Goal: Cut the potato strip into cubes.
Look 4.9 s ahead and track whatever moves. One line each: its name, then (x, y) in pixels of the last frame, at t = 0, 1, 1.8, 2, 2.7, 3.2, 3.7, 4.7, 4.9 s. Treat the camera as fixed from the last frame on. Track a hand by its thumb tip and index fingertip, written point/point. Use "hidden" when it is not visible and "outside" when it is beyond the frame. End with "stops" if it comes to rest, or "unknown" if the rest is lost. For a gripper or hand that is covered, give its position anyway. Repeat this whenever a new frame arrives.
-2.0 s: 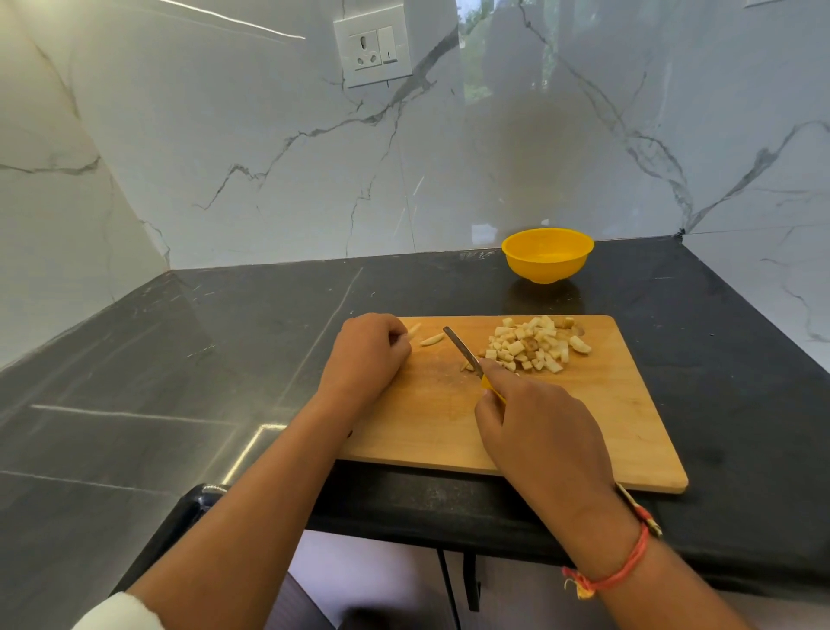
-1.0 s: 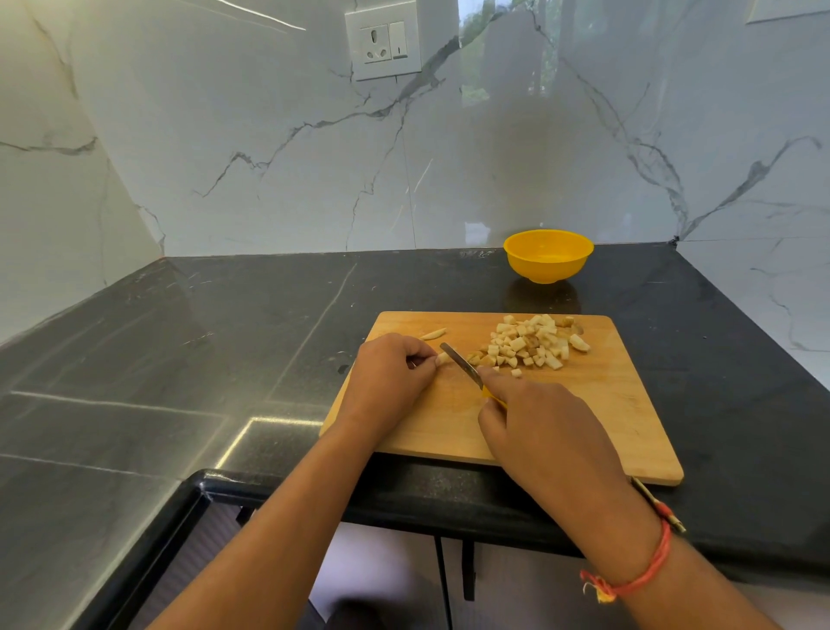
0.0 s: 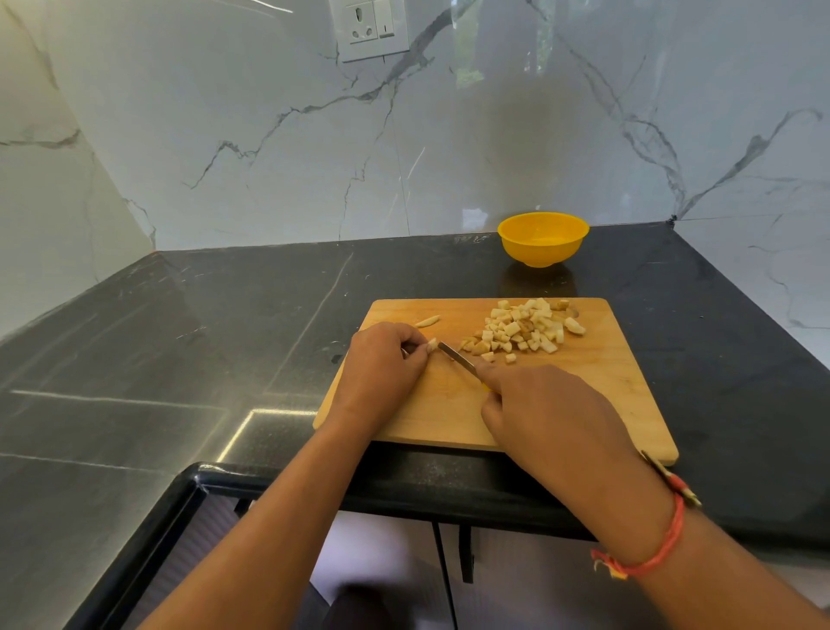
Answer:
yellow-handled knife: (471, 368) (451, 359) (467, 354) (458, 363) (461, 366) (492, 343) (478, 343) (454, 365) (451, 364)
potato strip: (431, 344) (422, 348) (433, 346) (428, 348) (426, 347) (456, 353) hidden hidden hidden
potato strip: (427, 321) (427, 321) (427, 321) (427, 321) (427, 321) (428, 321) (430, 321) (426, 350) (424, 350)
left hand: (429, 340)/(431, 343) (430, 347)/(416, 329) (427, 347)/(418, 325) (426, 348)/(417, 327) (426, 345)/(413, 328) (453, 343)/(449, 324) (419, 322)/(412, 309) (424, 346)/(428, 345) (424, 344)/(428, 347)
right hand: (491, 374)/(464, 335) (456, 361)/(440, 329) (478, 366)/(460, 321) (467, 370)/(451, 326) (481, 370)/(452, 330) (507, 355)/(492, 313) (488, 355)/(479, 319) (463, 368)/(448, 329) (459, 366)/(443, 333)

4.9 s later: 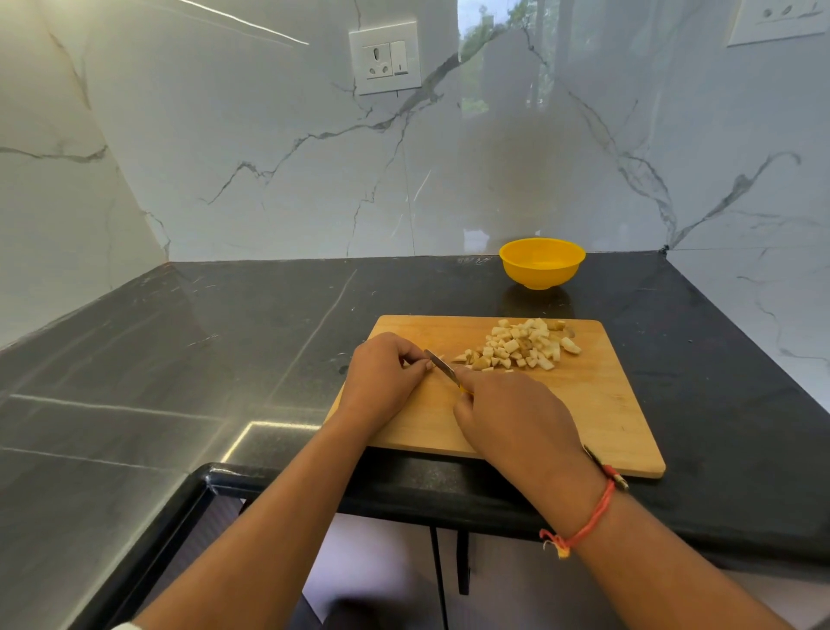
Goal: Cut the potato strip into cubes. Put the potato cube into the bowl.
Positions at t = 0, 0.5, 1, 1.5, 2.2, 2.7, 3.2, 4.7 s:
yellow-handled knife: (454, 377) (467, 386) (516, 352) (571, 337) (607, 336) (613, 356) (624, 334) (597, 286)
wooden cutting board: (492, 386) (492, 386) (492, 386) (492, 386) (492, 386) (492, 386) (489, 389) (466, 345)
left hand: (428, 358)/(431, 361) (426, 356)/(429, 360) (415, 344)/(425, 331) (407, 340)/(416, 329) (413, 345)/(407, 330) (424, 358)/(374, 342) (407, 346)/(371, 349) (357, 292)/(370, 318)
right hand: (461, 379)/(447, 347) (490, 397)/(466, 367) (528, 365)/(517, 329) (579, 354)/(568, 324) (614, 352)/(604, 354) (623, 374)/(614, 380) (634, 351)/(617, 357) (626, 294)/(617, 289)

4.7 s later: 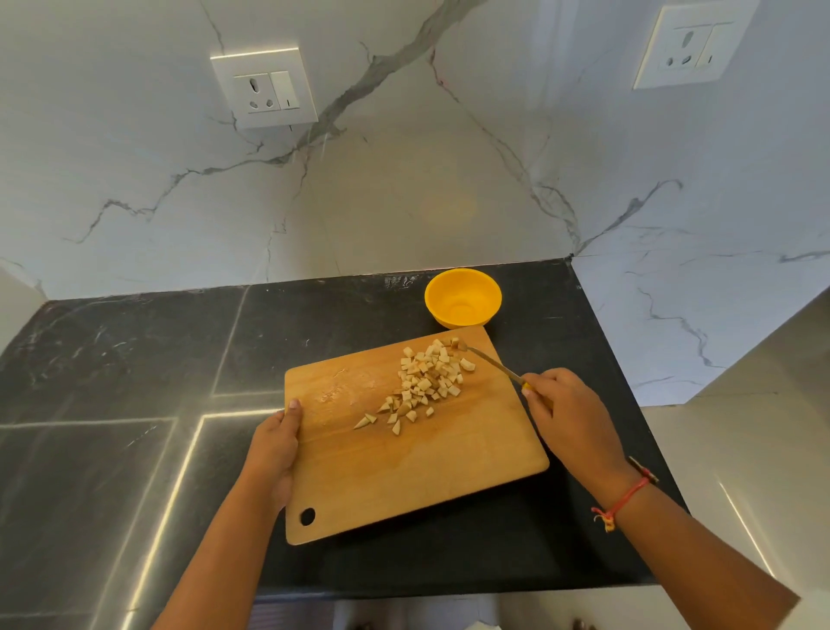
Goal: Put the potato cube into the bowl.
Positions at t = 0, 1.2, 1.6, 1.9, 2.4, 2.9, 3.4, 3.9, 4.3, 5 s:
yellow-handled knife: (508, 373) (475, 328) (478, 307) (480, 295) (476, 293) (481, 293) (476, 302) (481, 293) (486, 296) (493, 292)
wooden cutting board: (405, 429) (409, 392) (409, 370) (404, 362) (401, 365) (400, 365) (396, 362) stops
pile of potato cubes: (428, 377) (428, 377) (433, 328) (431, 322) (430, 325) (427, 326) (425, 324) stops
left hand: (297, 400)/(314, 414) (300, 350)/(313, 371) (304, 328)/(317, 350) (303, 320)/(316, 343) (303, 320)/(315, 342) (301, 320)/(313, 343) (300, 318)/(311, 340) stops
right hand: (530, 388)/(524, 374) (493, 331)/(482, 320) (495, 307)/(485, 300) (497, 295)/(487, 290) (492, 296)/(481, 290) (498, 293)/(487, 288) (495, 303)/(482, 294) (497, 294)/(486, 288) (503, 296)/(493, 293) (508, 297)/(500, 294)

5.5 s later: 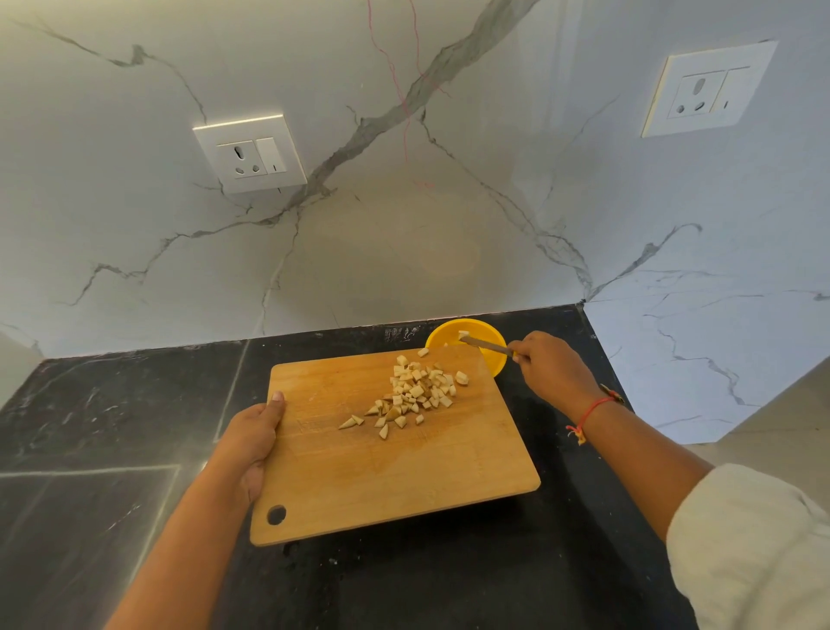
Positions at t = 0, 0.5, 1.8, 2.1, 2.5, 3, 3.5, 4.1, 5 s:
yellow-handled knife: (499, 349) (465, 363) (498, 389) (491, 393) (497, 375) (496, 351) (495, 341) (490, 338) (490, 346)
left hand: (282, 394)/(294, 414) (287, 386)/(299, 407) (285, 383)/(298, 403) (287, 383)/(299, 403) (288, 384)/(299, 405) (289, 385)/(300, 407) (289, 387)/(301, 410) (296, 387)/(307, 410) (298, 386)/(311, 409)
right hand: (518, 352)/(510, 348) (481, 363)/(468, 351) (518, 390)/(502, 381) (511, 391)/(494, 381) (518, 373)/(502, 370) (517, 352)/(503, 348) (511, 338)/(507, 358) (508, 335)/(515, 356) (507, 340)/(520, 353)

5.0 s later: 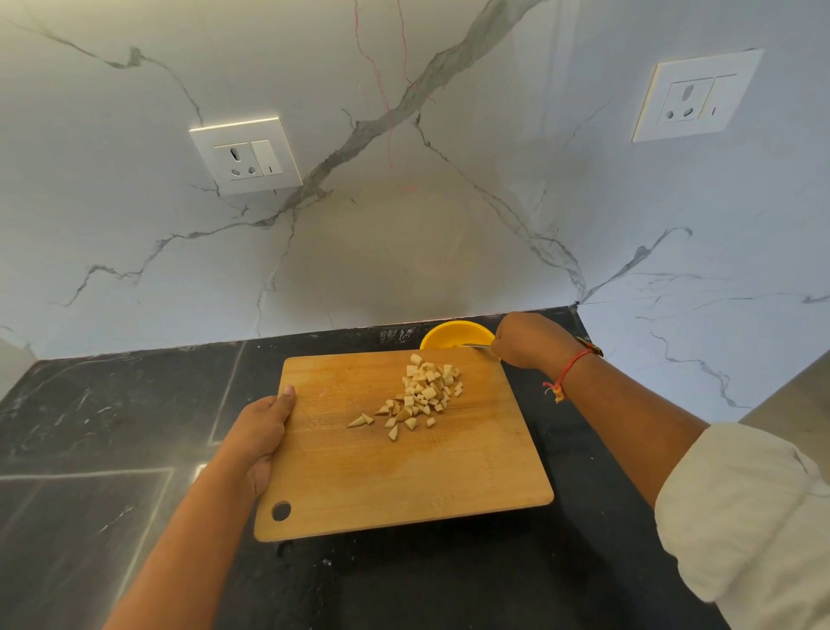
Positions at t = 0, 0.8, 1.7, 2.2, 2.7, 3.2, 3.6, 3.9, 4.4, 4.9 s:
yellow-handled knife: (484, 347) (471, 402) (489, 401) (499, 380) (496, 366) (496, 349) (497, 368) (493, 348) (460, 381) (474, 366)
wooden cutting board: (398, 438) (400, 435) (397, 439) (405, 440) (406, 439) (407, 442) (404, 441) (407, 445) (415, 440) (419, 441)
pile of potato cubes: (425, 388) (427, 387) (424, 389) (428, 390) (428, 390) (430, 393) (424, 393) (426, 396) (435, 394) (440, 399)
left hand: (293, 386)/(305, 409) (296, 384)/(309, 406) (291, 388)/(303, 410) (301, 387)/(312, 409) (302, 390)/(314, 411) (304, 389)/(315, 413) (300, 390)/(310, 412) (301, 391)/(312, 414) (313, 384)/(324, 406) (318, 383)/(328, 407)
right hand: (501, 341)/(513, 354) (484, 400)/(470, 392) (505, 396)/(491, 388) (515, 376)/(502, 371) (512, 360)/(498, 358) (513, 347)/(500, 353) (511, 364)/(501, 369) (508, 347)/(500, 355) (471, 378)/(460, 371) (486, 365)/(477, 363)

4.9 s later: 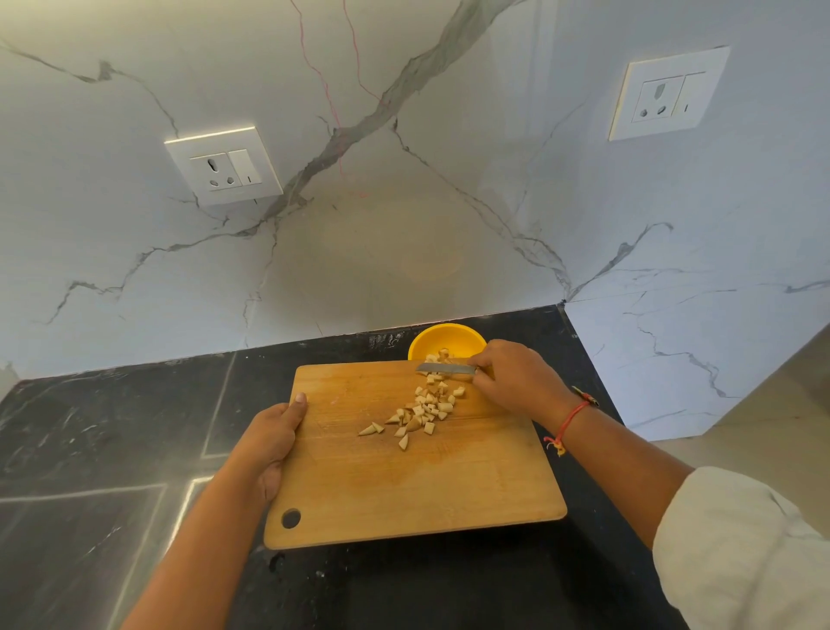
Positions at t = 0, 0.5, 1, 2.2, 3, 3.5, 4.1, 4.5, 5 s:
yellow-handled knife: (462, 369) (473, 348) (466, 356) (476, 351) (478, 345) (465, 365) (442, 417) (458, 405) (471, 390)
pile of potato cubes: (429, 403) (428, 401) (425, 404) (417, 407) (411, 412) (415, 410) (417, 405) (421, 399) (432, 391)
right hand: (474, 367)/(466, 365) (483, 349)/(478, 352) (481, 354)/(475, 361) (490, 352)/(481, 357) (491, 345)/(483, 353) (477, 364)/(465, 358) (458, 419)/(440, 407) (473, 405)/(456, 395) (485, 390)/(471, 379)

